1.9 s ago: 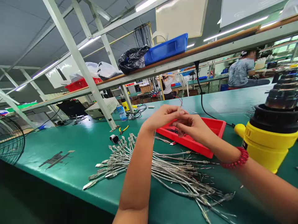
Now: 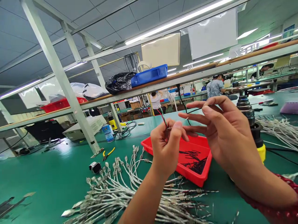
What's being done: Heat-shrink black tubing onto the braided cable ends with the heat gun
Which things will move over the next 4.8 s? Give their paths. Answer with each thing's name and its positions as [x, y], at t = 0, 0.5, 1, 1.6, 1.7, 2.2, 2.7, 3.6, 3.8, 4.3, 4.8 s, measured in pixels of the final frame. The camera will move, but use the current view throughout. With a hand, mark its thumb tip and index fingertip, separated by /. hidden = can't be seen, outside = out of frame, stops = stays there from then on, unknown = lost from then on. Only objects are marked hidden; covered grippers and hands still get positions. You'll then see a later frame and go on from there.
braided silver cable: [167, 129] [166, 130] [166, 130] [166, 130] [166, 129] [169, 126] [172, 121] [166, 161] [171, 163] [167, 162] [183, 123]
black heat-shrink tubing piece: [194, 111] [193, 113] [194, 112] [194, 112] [193, 112] [182, 121] [175, 122] [160, 125] [167, 127] [180, 119] [179, 115]
left hand: [179, 120]/[183, 138] [176, 120]/[179, 141] [175, 120]/[179, 141] [175, 119]/[179, 142] [175, 119]/[178, 141] [165, 111]/[171, 134] unknown
right hand: [203, 105]/[208, 109] [200, 105]/[203, 110] [200, 106]/[203, 111] [201, 106]/[204, 111] [200, 106]/[202, 111] [185, 118]/[189, 119] [180, 126]/[186, 125] [180, 120]/[181, 117] [175, 126]/[170, 123] [183, 118]/[187, 124] [180, 128]/[180, 128]

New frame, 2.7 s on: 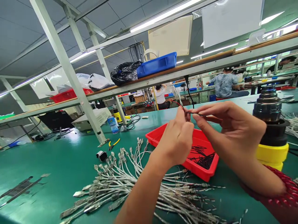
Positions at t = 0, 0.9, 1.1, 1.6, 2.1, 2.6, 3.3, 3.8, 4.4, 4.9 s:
braided silver cable: [183, 111] [176, 154] [181, 156] [177, 154] [197, 113] [186, 154] [189, 157] [188, 159] [190, 158] [183, 161]
black heat-shrink tubing piece: [188, 112] [170, 116] [177, 118] [193, 109] [191, 105] [189, 102] [211, 96] [212, 95] [211, 97] [197, 103]
right hand: [193, 117]/[200, 116] [194, 110]/[193, 107] [188, 116]/[180, 114] [198, 108]/[201, 114] [192, 119]/[193, 119] [208, 99]/[202, 101] [204, 104]/[204, 106] [205, 105]/[207, 108] [205, 107]/[205, 110] [201, 111]/[193, 107]

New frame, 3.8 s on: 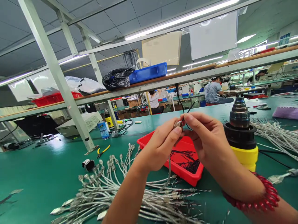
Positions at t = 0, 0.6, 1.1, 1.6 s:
braided silver cable: [169, 166] [171, 165] [165, 168] [158, 146]
black heat-shrink tubing piece: [190, 107] [190, 109] [179, 113] hidden
left hand: [183, 127]/[196, 120] [183, 127]/[196, 125] [174, 124]/[173, 137] unknown
right hand: [184, 116]/[186, 118] [184, 117]/[185, 120] [180, 121]/[176, 116] [184, 88]/[167, 87]

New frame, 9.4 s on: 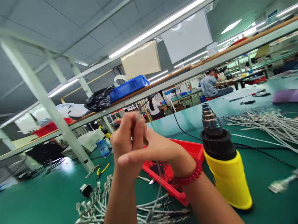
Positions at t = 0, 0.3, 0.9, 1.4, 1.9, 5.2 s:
braided silver cable: [160, 174] [143, 183] [135, 187] [133, 188] [131, 190] [168, 201]
left hand: [133, 121]/[137, 131] [129, 136]/[134, 142] [129, 139]/[135, 124] [129, 142]/[137, 129] [125, 143]/[133, 132] [187, 112]/[187, 120]
right hand: [122, 157]/[118, 122] [121, 127]/[123, 116] [122, 125]/[127, 131] [116, 133]/[124, 133] [114, 136]/[120, 132] unknown

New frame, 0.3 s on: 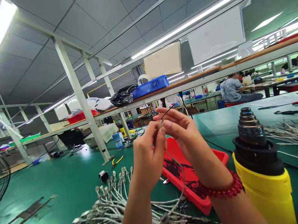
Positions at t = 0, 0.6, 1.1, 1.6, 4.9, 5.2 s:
braided silver cable: [183, 175] [175, 177] [173, 178] [172, 179] [203, 200] [200, 173]
left hand: [165, 129]/[167, 136] [165, 132]/[168, 119] [164, 134]/[169, 124] [161, 135]/[166, 126] [221, 113]/[220, 122] [229, 117]/[226, 125]
right hand: [163, 120]/[159, 110] [164, 118]/[166, 124] [157, 125]/[164, 125] [157, 127]/[160, 124] unknown

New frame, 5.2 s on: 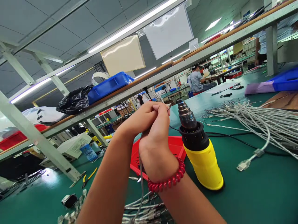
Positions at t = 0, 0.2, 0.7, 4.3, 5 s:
braided silver cable: [142, 174] [143, 170] stops
left hand: [168, 112]/[167, 120] [169, 107]/[168, 115] [153, 109]/[153, 116] [173, 98]/[167, 107] [173, 98]/[164, 109]
right hand: [157, 105]/[155, 105] [155, 99]/[155, 102] [151, 100]/[143, 106] [157, 100]/[156, 100] [155, 100]/[154, 102]

